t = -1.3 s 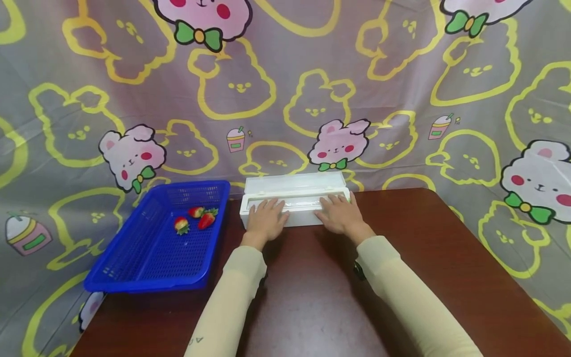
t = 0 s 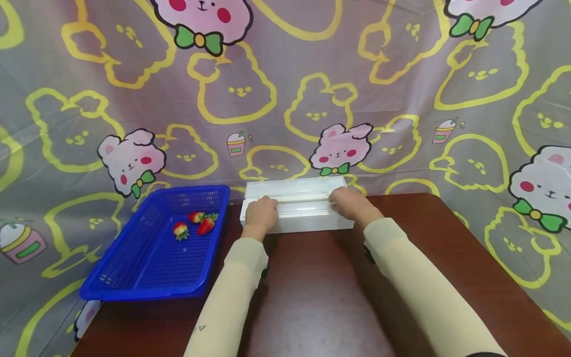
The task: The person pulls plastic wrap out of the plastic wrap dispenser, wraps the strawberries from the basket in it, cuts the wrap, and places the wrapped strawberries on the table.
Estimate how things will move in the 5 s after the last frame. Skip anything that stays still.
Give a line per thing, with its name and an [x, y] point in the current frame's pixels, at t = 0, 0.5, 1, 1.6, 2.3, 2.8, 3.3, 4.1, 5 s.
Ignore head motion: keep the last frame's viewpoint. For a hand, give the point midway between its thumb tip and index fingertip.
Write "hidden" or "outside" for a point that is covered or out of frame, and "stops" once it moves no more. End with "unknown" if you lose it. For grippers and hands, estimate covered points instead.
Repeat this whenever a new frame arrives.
clear plastic wrap sheet: [302, 210] [300, 210] [301, 209] [301, 209] [300, 209] [299, 210] [299, 212] [301, 232] [303, 252]
left hand: [275, 207] [265, 205] [265, 204] [263, 203] [256, 208] [249, 213] [241, 218] [243, 252] [241, 290]
right hand: [333, 208] [336, 201] [337, 200] [340, 201] [344, 202] [351, 207] [358, 209] [366, 249] [376, 277]

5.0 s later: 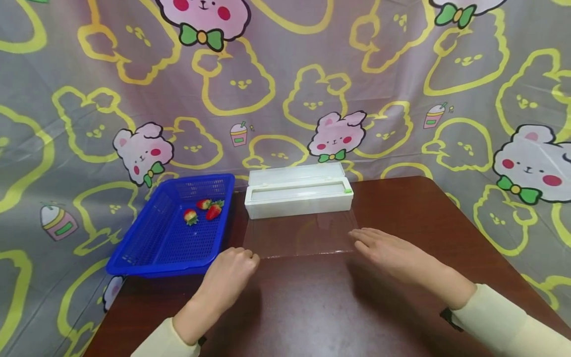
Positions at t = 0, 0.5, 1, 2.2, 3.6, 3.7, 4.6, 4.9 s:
clear plastic wrap sheet: [302, 229] [302, 239] [303, 242] stops
left hand: [248, 263] [253, 281] [260, 287] [267, 287] [275, 279] [275, 278] [264, 287] [278, 269]
right hand: [367, 249] [368, 266] [360, 276] [357, 288] [360, 286] [361, 286] [369, 292] [343, 262]

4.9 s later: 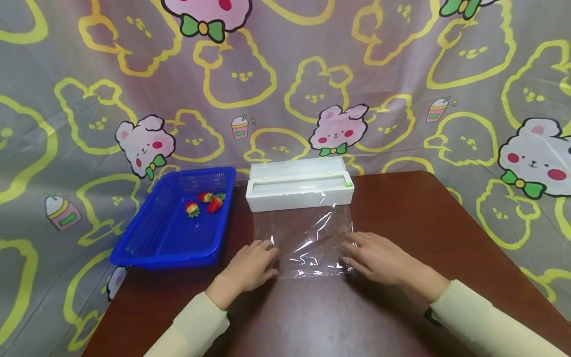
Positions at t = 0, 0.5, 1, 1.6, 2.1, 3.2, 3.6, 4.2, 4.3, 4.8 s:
red strawberry: [215, 205] [215, 205] [215, 205] [215, 205] [215, 205] [215, 205] [213, 212] [216, 213] [217, 212] [213, 226]
left hand: [278, 262] [290, 241] [288, 237] [289, 235] [264, 196] [216, 198] [214, 214] [213, 218] [215, 218] [213, 227]
right hand: [343, 256] [321, 235] [321, 234] [331, 230] [331, 236] [334, 243] [334, 242] unknown

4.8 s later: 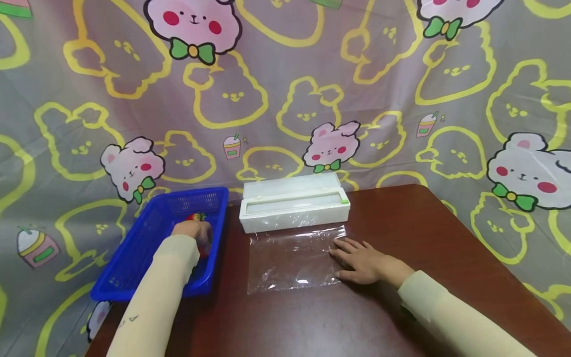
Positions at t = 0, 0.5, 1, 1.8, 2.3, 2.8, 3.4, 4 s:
clear plastic wrap sheet: [296, 257] [296, 257] [297, 257] [311, 257] [303, 263] stops
red strawberry: [204, 249] [195, 241] [220, 198] [291, 241] [304, 248] [305, 248] [302, 252] [302, 254]
left hand: [205, 249] [201, 237] [223, 201] [297, 243] [306, 245] [301, 251] [297, 256] [280, 258]
right hand: [333, 263] [333, 263] [332, 261] [325, 247] [307, 250] [307, 252] [303, 255] [318, 252]

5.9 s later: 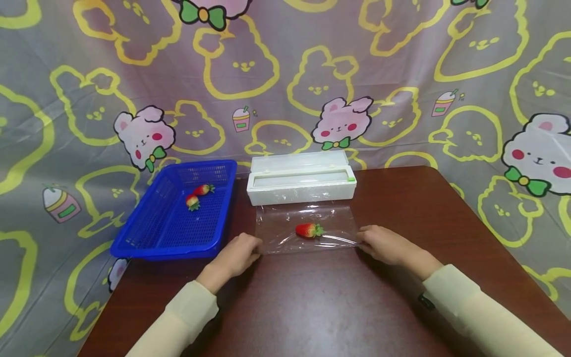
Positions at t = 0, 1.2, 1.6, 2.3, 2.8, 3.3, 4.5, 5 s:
left hand: [259, 255] [256, 233] [255, 228] [256, 228] [258, 232] [258, 234] [252, 233] [278, 233]
right hand: [360, 248] [358, 231] [358, 227] [354, 224] [354, 226] [353, 227] [360, 226] [339, 225]

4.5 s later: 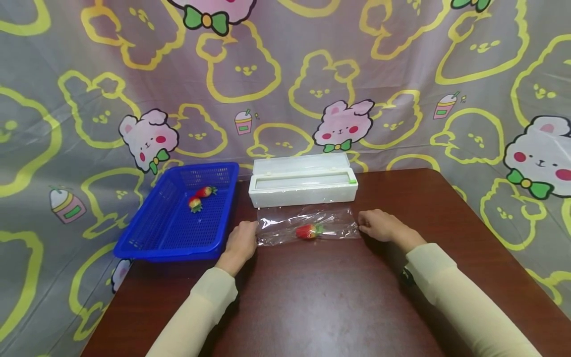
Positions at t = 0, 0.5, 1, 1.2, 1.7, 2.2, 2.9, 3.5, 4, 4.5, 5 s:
left hand: [253, 234] [279, 234] [287, 237] [284, 237] [270, 240] [258, 243] [265, 247] [260, 243] stops
right hand: [361, 228] [340, 227] [331, 232] [333, 231] [344, 229] [354, 230] stops

